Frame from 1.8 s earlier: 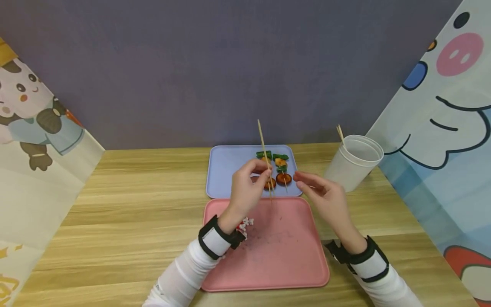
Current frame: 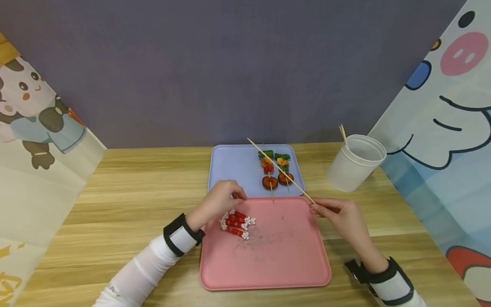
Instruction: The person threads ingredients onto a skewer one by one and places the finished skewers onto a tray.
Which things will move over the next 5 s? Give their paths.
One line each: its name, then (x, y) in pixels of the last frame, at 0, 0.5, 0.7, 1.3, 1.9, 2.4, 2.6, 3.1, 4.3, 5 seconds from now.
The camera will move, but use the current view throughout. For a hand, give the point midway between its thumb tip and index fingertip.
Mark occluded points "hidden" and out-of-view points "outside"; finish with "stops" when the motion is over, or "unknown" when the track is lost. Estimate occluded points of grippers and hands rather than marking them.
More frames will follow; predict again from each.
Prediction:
bamboo skewer: (282, 171) (294, 172) (295, 172) (295, 172) (286, 172) (273, 176) (270, 177) stops
red and white toy sausage: (241, 216) (241, 216) (242, 217) (242, 219) (241, 189) (229, 160) (223, 151) (224, 141) (230, 144) (234, 148)
left hand: (247, 203) (243, 214) (240, 215) (239, 217) (237, 192) (224, 165) (218, 156) (218, 146) (225, 149) (232, 154)
right hand: (316, 205) (325, 205) (326, 205) (326, 205) (323, 205) (314, 205) (312, 206) (310, 202) stops

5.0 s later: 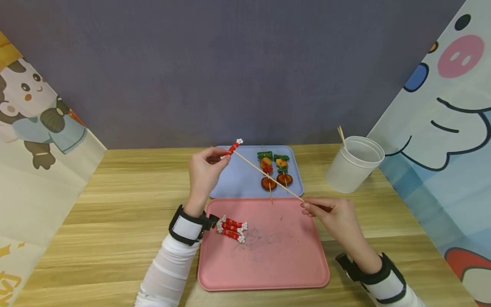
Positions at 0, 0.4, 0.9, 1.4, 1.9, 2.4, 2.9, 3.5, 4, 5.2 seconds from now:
bamboo skewer: (268, 177) (267, 174) (268, 173) (266, 170) (267, 167) (276, 168) (292, 171) (300, 172) (301, 172) (273, 169)
red and white toy sausage: (232, 148) (253, 160) (270, 173) (282, 184) (289, 190) (297, 190) (312, 191) (320, 193) (321, 193) (300, 191)
red and white toy sausage: (233, 223) (233, 223) (233, 223) (233, 223) (233, 223) (233, 223) (233, 223) (234, 223) (235, 222) (231, 164)
left hand: (231, 155) (251, 167) (269, 182) (281, 193) (285, 197) (264, 197) (236, 216) (231, 222) (231, 222) (227, 167)
right hand: (305, 204) (303, 206) (301, 206) (296, 203) (295, 202) (307, 199) (323, 202) (331, 202) (329, 202) (311, 200)

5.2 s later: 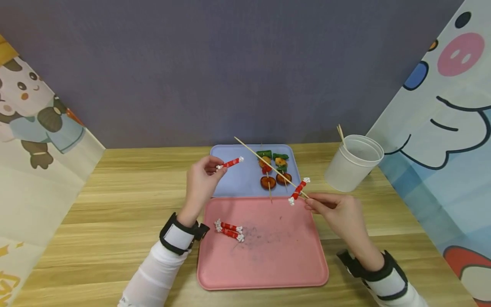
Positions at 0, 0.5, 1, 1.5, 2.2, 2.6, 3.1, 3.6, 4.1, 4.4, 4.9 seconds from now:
bamboo skewer: (272, 168) (267, 169) (262, 169) (262, 170) (263, 170) (264, 171) (265, 172) stops
red and white toy sausage: (230, 164) (225, 150) (220, 138) (221, 140) (224, 141) (227, 142) (230, 145) (250, 157) (257, 162) (269, 171) (277, 175)
left hand: (226, 166) (220, 154) (215, 144) (216, 145) (219, 146) (223, 148) (226, 151) (247, 165) (252, 169) (265, 177) (271, 184)
right hand: (311, 199) (307, 200) (304, 200) (304, 200) (303, 200) (303, 201) (304, 201) (301, 203) stops

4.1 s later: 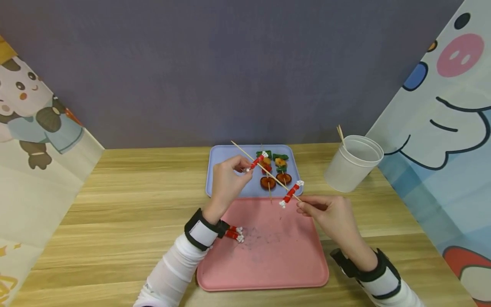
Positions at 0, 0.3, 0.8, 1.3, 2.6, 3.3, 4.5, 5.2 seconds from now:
bamboo skewer: (267, 172) (268, 171) (269, 171) (270, 172) (296, 176) (302, 175) (285, 165) (273, 165)
red and white toy sausage: (291, 194) (291, 193) (291, 193) (290, 193) (318, 194) (322, 193) (312, 186) (302, 186)
red and white toy sausage: (257, 162) (269, 171) (277, 175) (279, 181) (305, 184) (310, 182) (298, 176) (288, 176)
red and white toy sausage: (232, 229) (232, 229) (232, 229) (232, 229) (232, 229) (228, 227) (234, 181) (225, 151)
left hand: (253, 169) (265, 177) (271, 184) (275, 189) (230, 218) (220, 226) (229, 186) (220, 157)
right hand: (302, 203) (300, 203) (299, 204) (299, 204) (329, 202) (334, 201) (323, 194) (315, 195)

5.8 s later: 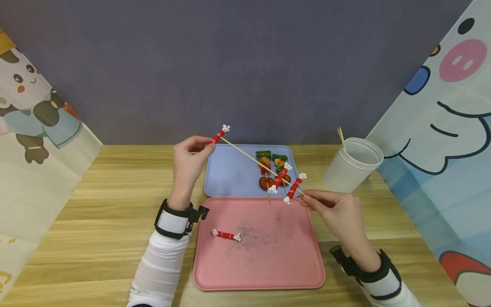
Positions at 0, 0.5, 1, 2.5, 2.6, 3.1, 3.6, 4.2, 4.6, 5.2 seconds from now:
bamboo skewer: (263, 166) (263, 168) (264, 170) (265, 169) (265, 169) (265, 169) (277, 173) (291, 173) (297, 173) (299, 173)
red and white toy sausage: (295, 188) (293, 189) (292, 191) (290, 192) (290, 192) (290, 192) (300, 191) (314, 192) (318, 190) (320, 190)
red and white toy sausage: (280, 177) (279, 179) (277, 181) (277, 180) (277, 180) (277, 180) (288, 180) (302, 181) (307, 181) (308, 180)
red and white toy sausage: (219, 136) (221, 137) (223, 142) (260, 163) (263, 167) (262, 167) (272, 170) (288, 171) (294, 170) (295, 171)
left hand: (215, 142) (217, 144) (220, 147) (258, 172) (259, 173) (260, 174) (249, 195) (231, 221) (221, 232) (217, 235)
right hand: (307, 196) (306, 197) (305, 199) (302, 200) (302, 200) (301, 200) (310, 200) (325, 200) (330, 198) (331, 198)

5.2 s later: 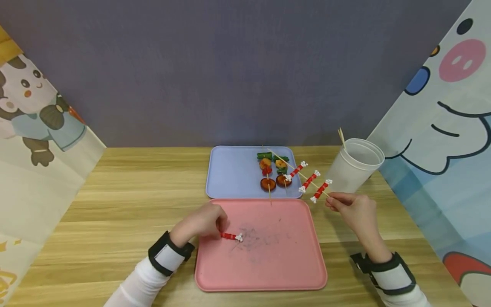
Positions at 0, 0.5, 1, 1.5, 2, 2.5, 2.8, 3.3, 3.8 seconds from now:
bamboo skewer: (300, 174) (301, 175) (294, 167) (286, 165) (274, 169) (266, 171) stops
red and white toy sausage: (321, 190) (321, 191) (317, 187) (313, 185) (304, 189) (297, 191) stops
red and white toy sausage: (309, 181) (310, 181) (305, 177) (299, 174) (290, 179) (282, 181) stops
red and white toy sausage: (296, 171) (296, 171) (291, 166) (283, 164) (272, 169) (264, 172) stops
red and white toy sausage: (229, 236) (229, 235) (235, 206) (232, 178) (226, 159) (221, 147) stops
left hand: (219, 236) (218, 235) (227, 209) (226, 181) (222, 164) (217, 151) stops
right hand: (333, 198) (332, 198) (329, 194) (324, 193) (316, 197) (310, 198) (310, 198) stops

